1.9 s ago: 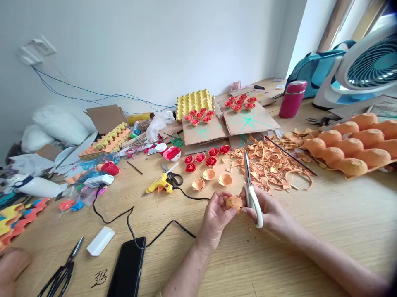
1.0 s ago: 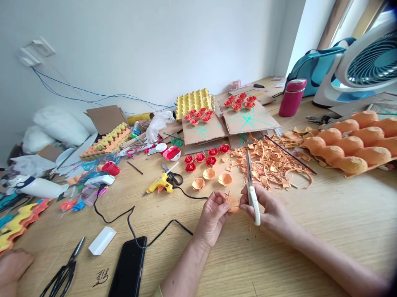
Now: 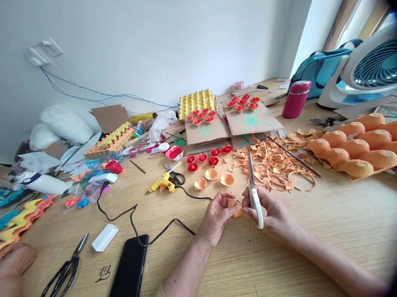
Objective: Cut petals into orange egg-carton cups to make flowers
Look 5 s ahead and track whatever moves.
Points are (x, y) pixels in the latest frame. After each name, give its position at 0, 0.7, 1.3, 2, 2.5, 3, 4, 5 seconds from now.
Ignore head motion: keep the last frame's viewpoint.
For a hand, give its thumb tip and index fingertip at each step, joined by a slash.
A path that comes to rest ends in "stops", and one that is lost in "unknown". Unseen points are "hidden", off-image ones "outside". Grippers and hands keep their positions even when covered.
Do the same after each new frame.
white-handled scissors: (253, 190) (250, 201) (248, 211) (249, 212) (249, 214) (250, 212) (254, 197) (246, 203)
orange egg-carton cup: (234, 208) (229, 206) (224, 202) (222, 202) (221, 202) (221, 203) (231, 205) (222, 196)
left hand: (237, 208)/(232, 198) (226, 205)/(228, 192) (225, 203)/(222, 186) (233, 206)/(226, 185) (231, 207)/(225, 184) (230, 208)/(224, 182) (231, 200)/(234, 195) (222, 194)/(223, 197)

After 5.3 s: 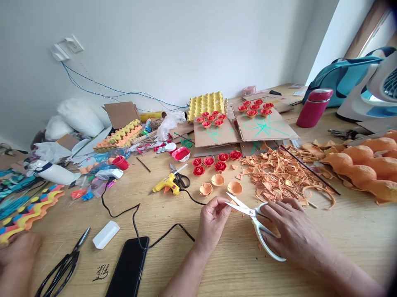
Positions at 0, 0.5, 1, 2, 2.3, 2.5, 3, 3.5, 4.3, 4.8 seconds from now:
white-handled scissors: (256, 214) (254, 217) (254, 219) (256, 225) (256, 226) (257, 226) (257, 227) (261, 215) (257, 224) (259, 225)
orange egg-carton cup: (231, 205) (233, 210) (238, 212) (242, 216) (241, 218) (240, 216) (237, 218) (239, 218) (234, 216) (235, 216)
left hand: (233, 206)/(233, 206) (235, 210)/(237, 210) (241, 215)/(242, 216) (240, 217)/(240, 219) (242, 218)/(242, 221) (242, 219)/(240, 221) (239, 220)/(238, 224) (237, 215)/(237, 220) stops
right hand: (259, 225)/(261, 222) (260, 227)/(260, 220) (258, 232)/(261, 222) (258, 241)/(269, 239) (261, 240)/(271, 241) (261, 241)/(270, 242) (260, 240)/(271, 242) (262, 226)/(272, 233) (261, 237)/(273, 240) (262, 239)/(276, 244)

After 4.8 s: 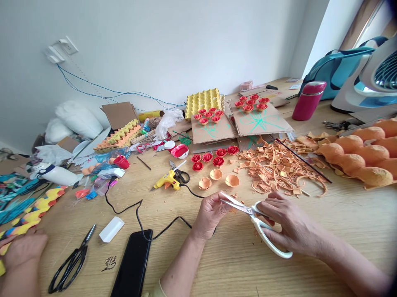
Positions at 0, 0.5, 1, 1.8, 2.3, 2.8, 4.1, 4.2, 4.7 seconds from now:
white-handled scissors: (254, 213) (259, 203) (258, 191) (254, 204) (248, 209) (248, 209) (250, 215) stops
orange egg-carton cup: (231, 205) (236, 213) (243, 214) (229, 196) (223, 193) (223, 194) (229, 201) (229, 201) (226, 198)
left hand: (234, 205)/(235, 208) (241, 213)/(237, 204) (256, 233)/(246, 202) (236, 203)/(225, 185) (226, 199)/(218, 185) (228, 201)/(220, 187) (237, 208)/(229, 195) (237, 208)/(229, 195) (232, 204)/(224, 189)
right hand: (257, 225)/(269, 229) (255, 213)/(260, 216) (250, 213)/(249, 204) (248, 213)/(255, 218) (243, 221)/(252, 223) (246, 221)/(252, 223) (247, 230)/(253, 226) (247, 230)/(253, 226) (248, 228)/(258, 230)

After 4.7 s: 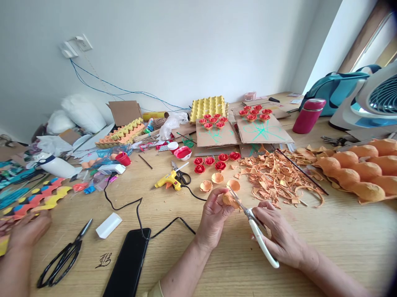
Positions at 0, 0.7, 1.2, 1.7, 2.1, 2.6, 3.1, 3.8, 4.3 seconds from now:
white-handled scissors: (251, 219) (251, 219) (253, 212) (267, 192) (269, 191) (267, 192) (269, 196) (276, 195) (276, 195)
orange egg-carton cup: (230, 200) (226, 198) (229, 198) (242, 206) (246, 205) (243, 204) (231, 199) (214, 186) (222, 196)
left hand: (235, 207)/(227, 192) (230, 203)/(222, 189) (230, 203)/(224, 190) (245, 212)/(239, 199) (248, 215)/(239, 193) (247, 214)/(246, 206) (230, 203)/(228, 202) (214, 190)/(213, 186) (227, 203)/(225, 192)
right hand: (249, 232)/(258, 235) (251, 229)/(260, 235) (250, 218)/(256, 226) (255, 210)/(256, 205) (256, 207)/(257, 200) (254, 207)/(255, 202) (273, 194)/(261, 210) (279, 192)/(267, 209) (277, 195)/(265, 211)

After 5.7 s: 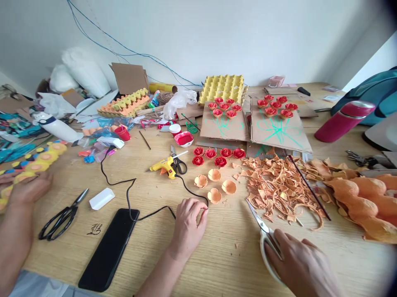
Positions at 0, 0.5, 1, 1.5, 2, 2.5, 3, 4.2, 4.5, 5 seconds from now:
white-handled scissors: (265, 231) (264, 233) (278, 248) (280, 272) (286, 203) (265, 192) (267, 197) (271, 206) stops
orange egg-carton cup: (230, 187) (230, 187) (230, 187) (231, 187) (251, 183) (248, 180) (253, 186) (257, 196) (256, 193) (251, 196)
left hand: (204, 210)/(207, 210) (204, 208)/(207, 209) (218, 212)/(221, 213) (234, 196)/(234, 187) (256, 185)/(249, 185) (255, 179)/(248, 180) (267, 190)/(260, 188) (275, 200)/(271, 197) (276, 201)/(270, 199) (268, 200)/(268, 204)
right hand: (261, 239)/(272, 248) (263, 245)/(276, 254) (288, 254)/(295, 257) (289, 270)/(293, 275) (283, 206)/(288, 217) (263, 197)/(265, 199) (267, 205)/(271, 199) (267, 217)/(275, 216) (269, 218)/(277, 219) (267, 218)/(275, 215)

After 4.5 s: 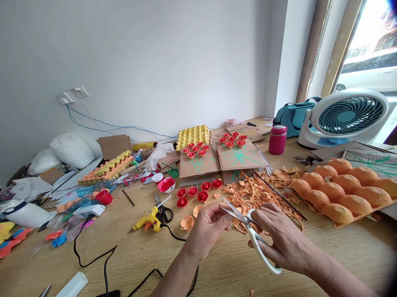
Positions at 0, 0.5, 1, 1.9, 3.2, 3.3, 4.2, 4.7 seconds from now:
white-handled scissors: (248, 224) (247, 225) (248, 227) (249, 221) (256, 204) (254, 206) (261, 204) (261, 203)
orange egg-carton cup: (226, 214) (224, 219) (223, 218) (229, 214) (238, 229) (240, 233) (240, 223) (241, 225)
left hand: (237, 214)/(238, 215) (236, 217)/(239, 221) (235, 219)/(238, 221) (231, 214)/(229, 211) (241, 216)/(238, 219) (245, 221)/(240, 219) (248, 233)/(240, 201) (245, 230)/(242, 202)
right hand: (251, 237)/(257, 236) (249, 238)/(254, 232) (251, 241)/(256, 237) (246, 229)/(256, 235) (250, 224)/(244, 215) (249, 227)/(243, 217) (250, 222)/(248, 214) (249, 219)/(249, 215)

